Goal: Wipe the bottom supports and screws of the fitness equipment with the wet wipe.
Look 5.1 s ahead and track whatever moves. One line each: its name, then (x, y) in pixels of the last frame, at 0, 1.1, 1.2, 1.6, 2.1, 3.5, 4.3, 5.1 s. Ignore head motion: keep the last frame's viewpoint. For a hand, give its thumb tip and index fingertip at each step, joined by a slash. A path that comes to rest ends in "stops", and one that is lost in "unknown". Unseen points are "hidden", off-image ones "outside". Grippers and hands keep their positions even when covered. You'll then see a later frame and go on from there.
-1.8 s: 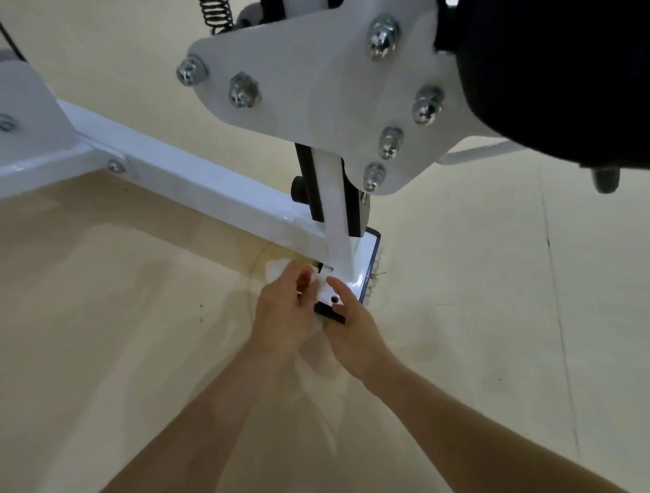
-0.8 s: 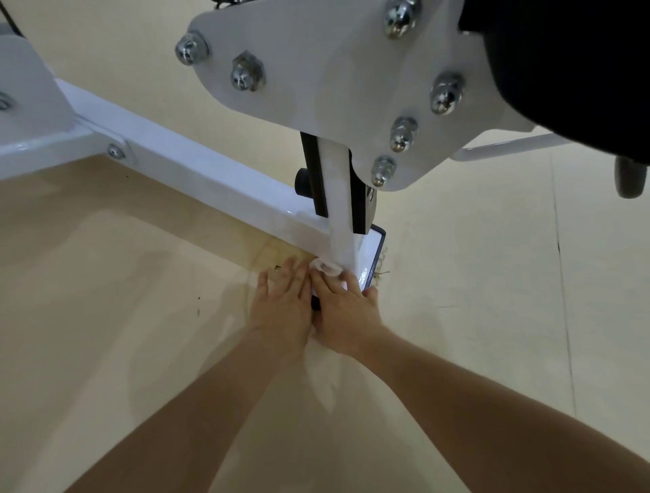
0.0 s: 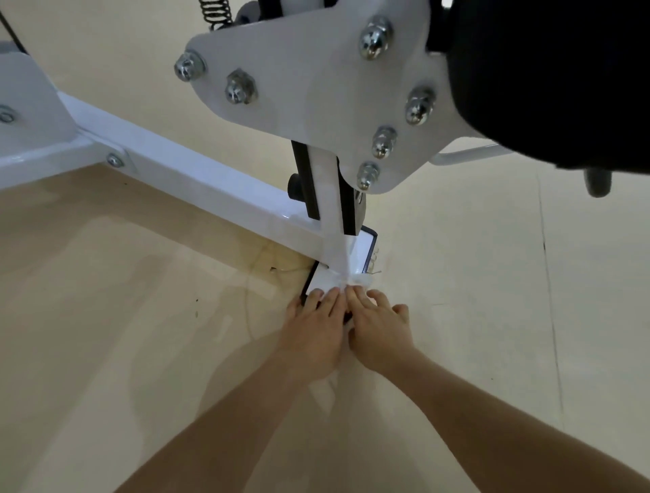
white wet wipe: (355, 282) (332, 328) (320, 346) (280, 366) (253, 344) (300, 227) (278, 204) (313, 238)
left hand: (337, 328)/(343, 285) (353, 315)/(343, 316) (353, 323)/(346, 315) (302, 334)/(290, 349) (193, 272)/(214, 304) (287, 274)/(294, 226) (274, 250)/(286, 209) (291, 250)/(304, 216)
right hand: (355, 319)/(346, 286) (341, 320)/(343, 325) (327, 326)/(331, 330) (302, 331)/(316, 341) (282, 334)/(297, 336) (310, 250)/(299, 252) (291, 273)/(299, 238) (294, 256)/(302, 232)

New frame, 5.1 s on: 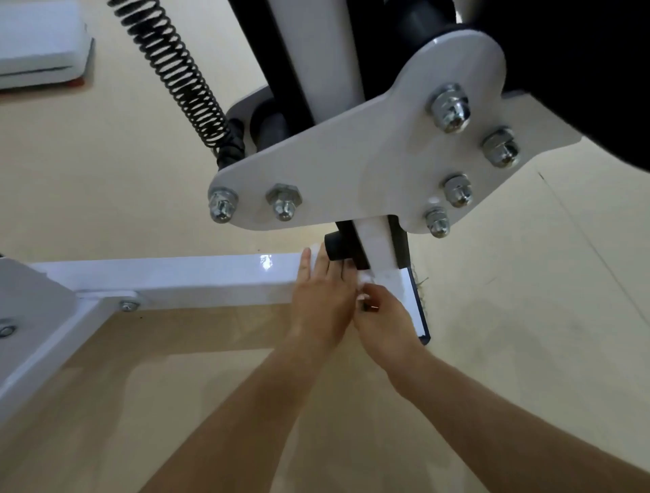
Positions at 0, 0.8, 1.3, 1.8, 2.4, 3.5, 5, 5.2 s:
white wet wipe: (362, 283) (270, 273) (321, 168) (399, 175) (501, 70) (457, 146) (432, 216) (375, 212)
left hand: (342, 303)/(336, 263) (255, 300)/(279, 268) (281, 189)/(268, 184) (374, 206)/(365, 199) (476, 95)/(484, 85) (463, 196)/(480, 173) (420, 215)/(416, 225) (372, 246)/(397, 233)
right hand: (361, 313)/(351, 283) (371, 334)/(362, 299) (351, 210)/(344, 202) (405, 226)/(390, 202) (455, 167)/(416, 134) (450, 269)/(455, 177) (430, 221)/(424, 189) (387, 232)/(368, 206)

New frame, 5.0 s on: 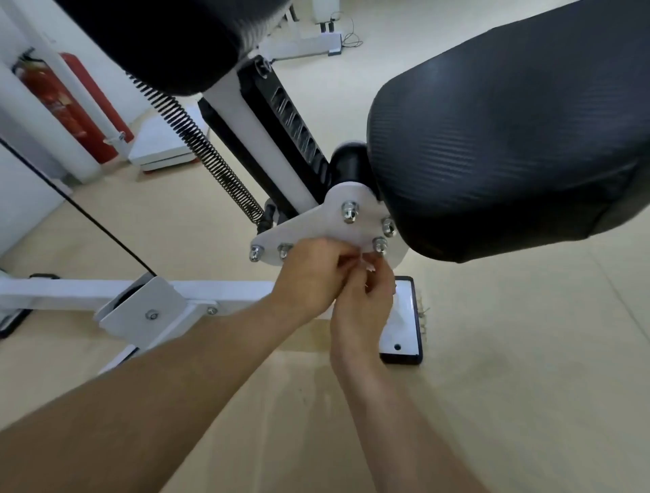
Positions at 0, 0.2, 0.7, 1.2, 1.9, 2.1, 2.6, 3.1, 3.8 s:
white wet wipe: (366, 261) (337, 258) (274, 243) (266, 243) (271, 248) (272, 255) (268, 265) (266, 221) (279, 204)
left hand: (357, 261)/(361, 266) (335, 277)/(350, 270) (268, 248)/(271, 240) (262, 241)/(250, 238) (256, 237)/(258, 236) (260, 257)/(269, 255) (256, 274)/(261, 270) (255, 237)/(269, 229) (279, 208)/(281, 197)
right hand: (362, 264)/(359, 246) (343, 270)/(334, 254) (281, 256)/(269, 229) (284, 267)/(273, 242) (257, 294)/(246, 248) (252, 298)/(259, 259) (261, 275)/(258, 270) (251, 282)/(235, 271) (278, 218)/(274, 191)

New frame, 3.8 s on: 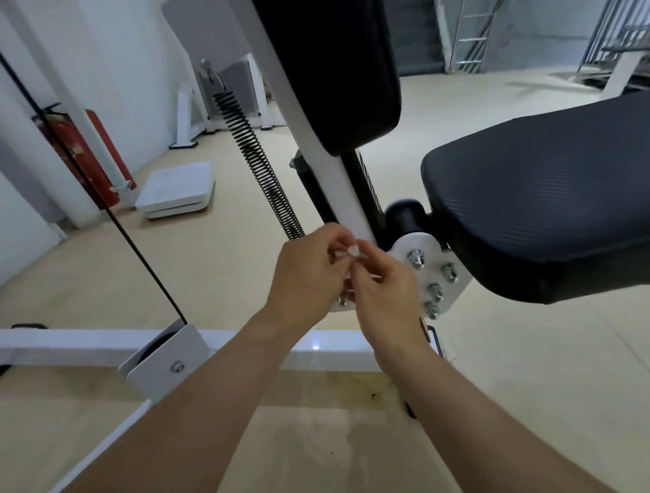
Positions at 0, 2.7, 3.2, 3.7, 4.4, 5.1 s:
white wet wipe: (352, 250) (295, 150) (255, 84) outside (238, 23) (195, 20)
left hand: (352, 254)/(358, 244) (291, 149)/(281, 144) unknown

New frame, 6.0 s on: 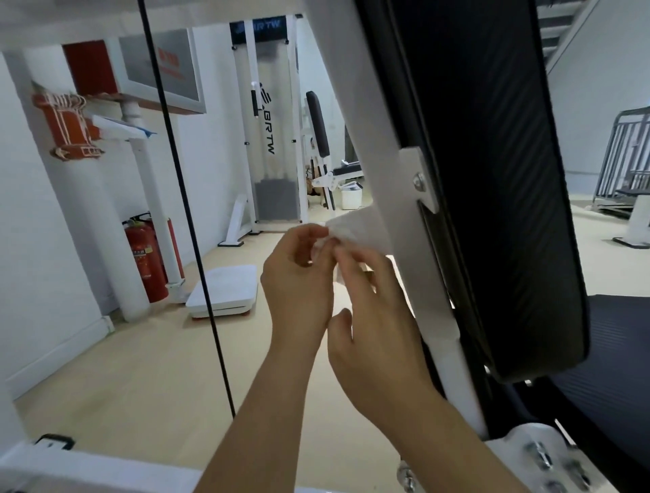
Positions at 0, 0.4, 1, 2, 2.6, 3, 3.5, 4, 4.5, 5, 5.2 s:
white wet wipe: (339, 239) (366, 226) (355, 262) (453, 351) (473, 410) (490, 446) (554, 441) (543, 475) outside outside outside
left hand: (329, 238)/(332, 229) (373, 232)/(362, 201) (335, 255)/(347, 282) (430, 342)/(456, 338) (460, 446)/(464, 436) (475, 470)/(484, 477) (527, 450)/(537, 432) (529, 480)/(540, 470) outside outside outside
right hand: (342, 313)/(331, 240) (349, 323)/(349, 250) (360, 341)/(355, 276) (405, 421)/(411, 360) (477, 480)/(479, 420) outside/(492, 470) outside/(527, 463) outside/(535, 470) outside outside outside

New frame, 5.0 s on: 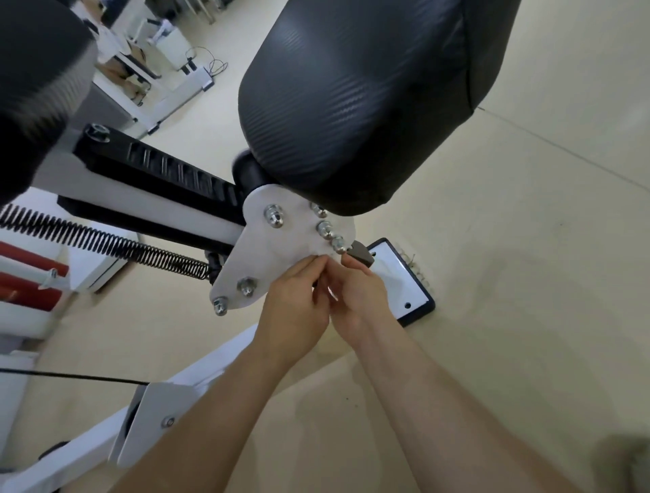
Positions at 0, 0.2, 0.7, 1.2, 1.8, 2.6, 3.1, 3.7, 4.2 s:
white wet wipe: (324, 252) (348, 248) (328, 255) (325, 264) (300, 246) (260, 159) (315, 226) (338, 215) (345, 224)
left hand: (316, 289)/(333, 269) (317, 282)/(334, 244) (308, 274)/(324, 238) (295, 273)/(306, 225) (290, 257)/(294, 234) (289, 217)/(294, 222) (307, 253)/(317, 257) (322, 270)/(331, 223) (321, 268)/(333, 201)
right hand: (323, 265)/(329, 259) (356, 239)/(355, 235) (332, 230)/(336, 223) (349, 247)/(351, 243) (296, 256)/(297, 249) (290, 263)/(281, 257) (321, 271)/(304, 249) (353, 223)/(349, 219) (344, 214)/(343, 219)

